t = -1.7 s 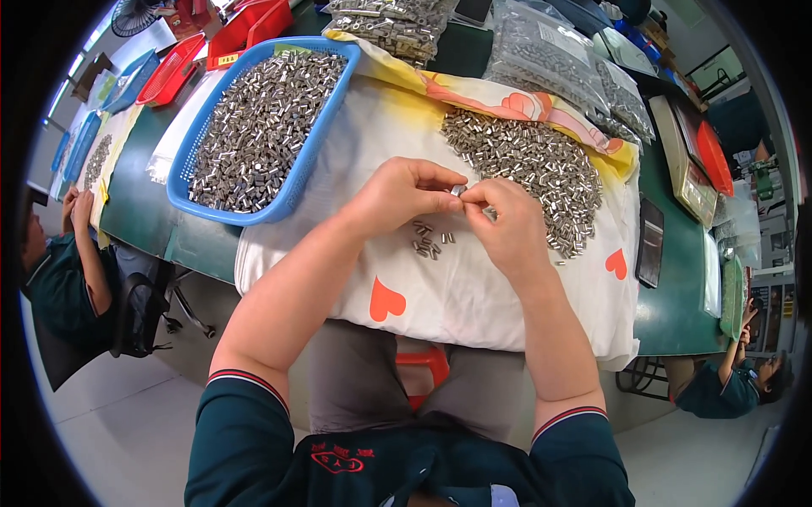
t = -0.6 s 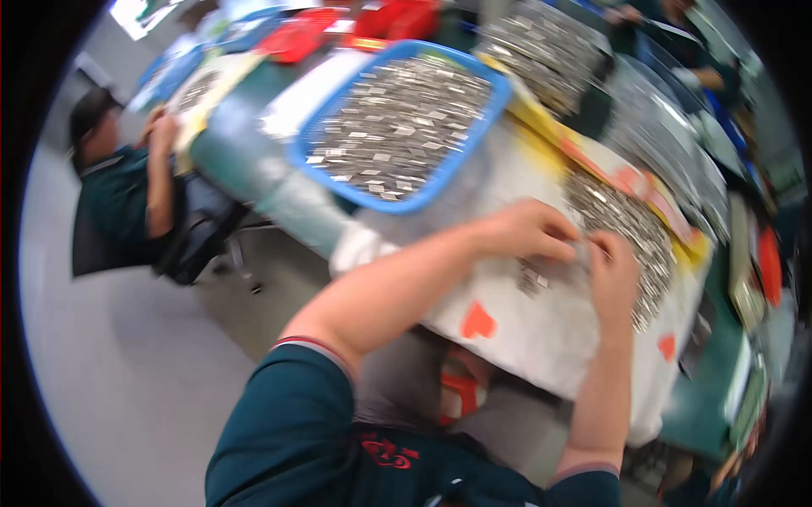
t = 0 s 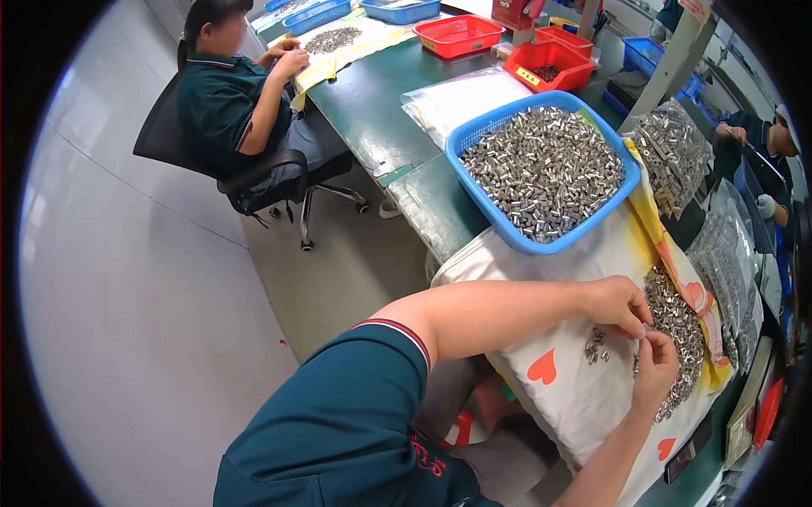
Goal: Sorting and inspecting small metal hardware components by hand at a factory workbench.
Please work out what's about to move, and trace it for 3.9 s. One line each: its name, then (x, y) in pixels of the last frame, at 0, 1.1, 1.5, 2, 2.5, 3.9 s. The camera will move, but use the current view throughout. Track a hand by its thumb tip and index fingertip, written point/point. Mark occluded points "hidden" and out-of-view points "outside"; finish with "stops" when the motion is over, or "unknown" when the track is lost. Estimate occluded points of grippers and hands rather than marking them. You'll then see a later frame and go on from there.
round metal disc: (646, 328) (630, 326) stops
left hand: (638, 336)/(644, 326) (624, 331)/(630, 323) (626, 325)/(635, 317) (626, 324)/(633, 317) (626, 332)/(631, 324) (624, 331)/(631, 322)

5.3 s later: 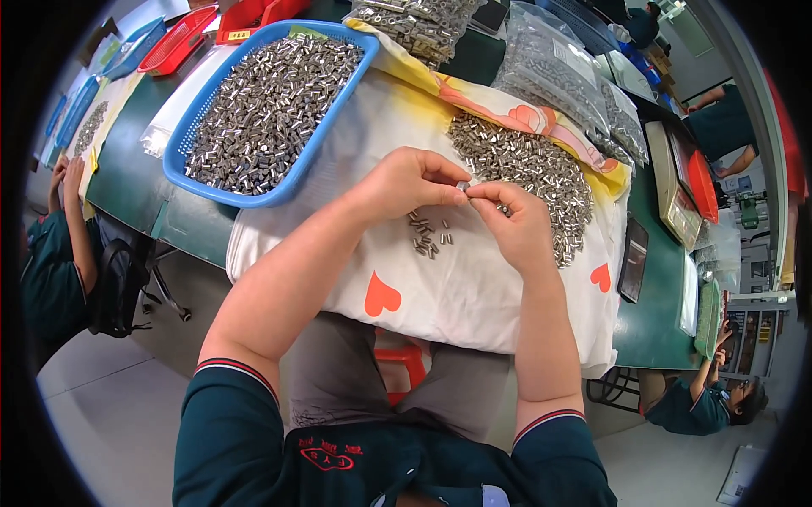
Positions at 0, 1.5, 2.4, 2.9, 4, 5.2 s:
round metal disc: (462, 188) (461, 184) (458, 194) (462, 193) (442, 190) (457, 186)
left hand: (457, 195)/(462, 178) (458, 191)/(461, 176) (457, 202)/(464, 188) (455, 202)/(462, 187) (441, 198)/(443, 182) (453, 193)/(459, 178)
right hand: (474, 202)/(475, 193) (474, 198)/(475, 192) (471, 201)/(473, 194) (492, 203)/(495, 201) (455, 201)/(458, 199) (482, 197)/(480, 193)

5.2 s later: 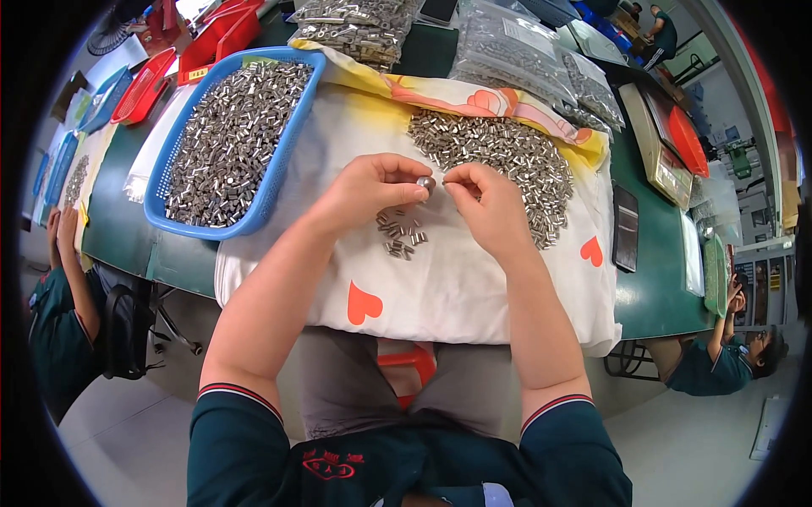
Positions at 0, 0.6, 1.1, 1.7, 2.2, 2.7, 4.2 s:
right hand: (452, 191)/(450, 187) (439, 196)/(442, 189) (442, 199)/(442, 192) (439, 197)/(437, 189) (469, 209)/(472, 206) (453, 198)/(452, 192) (460, 194)/(465, 190)

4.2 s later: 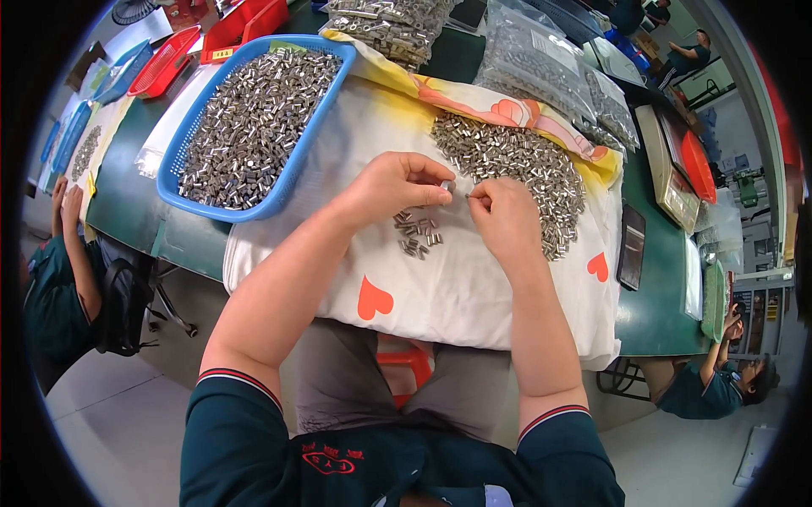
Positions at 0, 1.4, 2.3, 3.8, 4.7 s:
round metal disc: (447, 188) (445, 190) (449, 185) (421, 158) (424, 185)
left hand: (446, 195)/(450, 179) (446, 201)/(447, 184) (445, 194)/(450, 180) (425, 164)/(423, 151) (375, 280)/(387, 270)
right hand: (477, 200)/(482, 197) (475, 214)/(478, 212) (459, 200)/(465, 197) (404, 246)/(401, 233) (407, 218)/(417, 215)

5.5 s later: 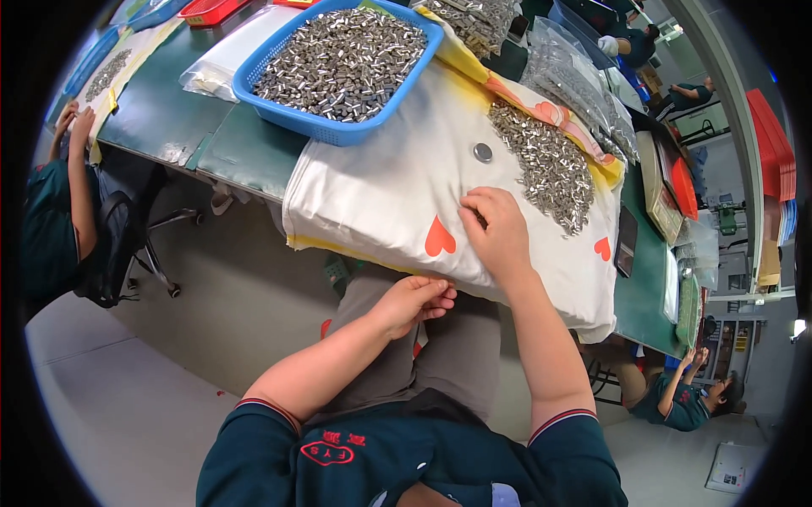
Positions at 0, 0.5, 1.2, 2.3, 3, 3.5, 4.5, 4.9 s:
small bunch of metal sleeves: (480, 219) (485, 225) (464, 280) (364, 154) (363, 53) hidden hidden hidden
left hand: (443, 281)/(452, 287) (448, 270)/(460, 273) (460, 264)/(482, 266) (365, 93)/(388, 120) (381, 64)/(374, 49) (459, 134)/(463, 114) (476, 161)/(477, 148) (479, 163)/(483, 149)
right hand: (467, 212)/(468, 202) (474, 223)/(482, 206) (464, 266)/(470, 257) (483, 304)/(490, 300) (496, 311)/(497, 313) (477, 355)/(479, 356) (611, 229)/(638, 231) (610, 231)/(636, 234)

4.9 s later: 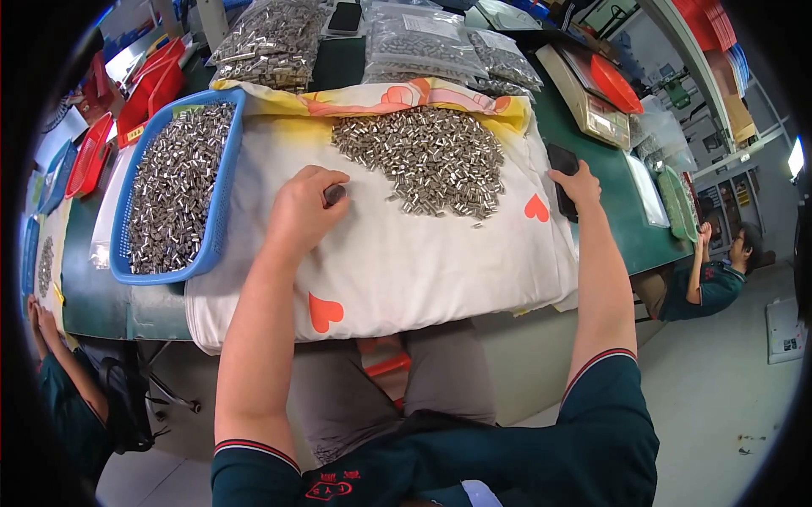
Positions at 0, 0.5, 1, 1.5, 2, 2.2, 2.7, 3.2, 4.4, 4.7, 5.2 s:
round metal disc: (334, 194) (330, 196) (323, 193) (340, 182) (355, 181) (359, 186) (359, 190) (361, 190) (361, 202) (359, 198) (359, 191)
handful of metal sleeves: hidden hidden hidden (390, 165) (398, 179) (396, 187) (412, 183) (400, 185) (409, 189) (400, 193) (395, 193)
left hand: (344, 200)/(342, 181) (337, 205)/(338, 183) (334, 201)/(333, 178) (340, 196)/(345, 176) (345, 184)/(358, 164) (354, 189)/(362, 169) (352, 194)/(362, 178) (356, 194)/(363, 174) (356, 208)/(365, 189) (355, 204)/(363, 186) (354, 195)/(362, 178)
right hand: (548, 173)/(581, 160) (475, 175)/(481, 146) (392, 195)/(391, 196) (363, 172)/(365, 168) (371, 183)/(368, 174) (374, 185)/(372, 180) (395, 189)/(392, 183) (379, 190)/(377, 182) (387, 193)/(387, 189) (376, 201)/(374, 197) (373, 197)/(376, 191)

